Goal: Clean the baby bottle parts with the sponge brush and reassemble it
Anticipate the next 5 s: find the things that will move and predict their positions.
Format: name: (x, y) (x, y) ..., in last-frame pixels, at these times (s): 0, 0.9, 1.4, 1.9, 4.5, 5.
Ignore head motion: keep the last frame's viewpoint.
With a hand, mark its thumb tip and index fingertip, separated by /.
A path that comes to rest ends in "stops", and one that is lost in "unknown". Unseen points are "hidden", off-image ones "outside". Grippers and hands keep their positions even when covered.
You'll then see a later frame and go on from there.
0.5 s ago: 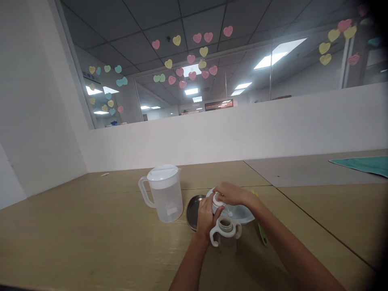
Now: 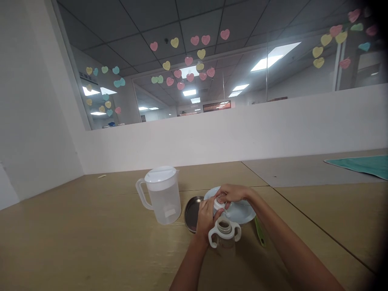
translucent plastic pitcher with white lid: (164, 196) (164, 196) (164, 196) (164, 196) (185, 185) (187, 176)
white baby bottle collar ring: (219, 205) (219, 205) (217, 208) (223, 211) stops
clear silicone bottle nipple: hidden (223, 195) (230, 198) (230, 204) (226, 198) hidden
left hand: (222, 209)/(218, 196) (222, 210)/(219, 198) (220, 210)/(217, 202) (208, 202)/(209, 200) (192, 202)/(173, 184) (179, 175)/(180, 169)
right hand: (218, 204)/(216, 207) (219, 195)/(222, 195) (225, 193)/(231, 194) (229, 204)/(232, 201) (256, 188)/(255, 196) (245, 176)/(242, 182)

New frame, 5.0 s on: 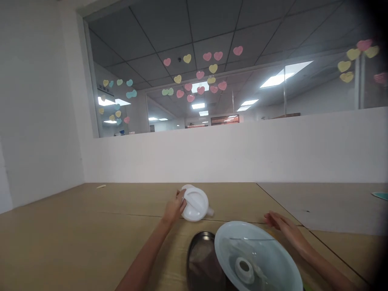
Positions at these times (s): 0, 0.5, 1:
translucent plastic pitcher with white lid: (194, 203) (182, 170) (335, 258)
left hand: (183, 199)/(186, 190) (160, 160)/(160, 150) (220, 275)/(219, 248)
right hand: (271, 211)/(266, 217) (215, 192)/(219, 167) (323, 186)/(306, 182)

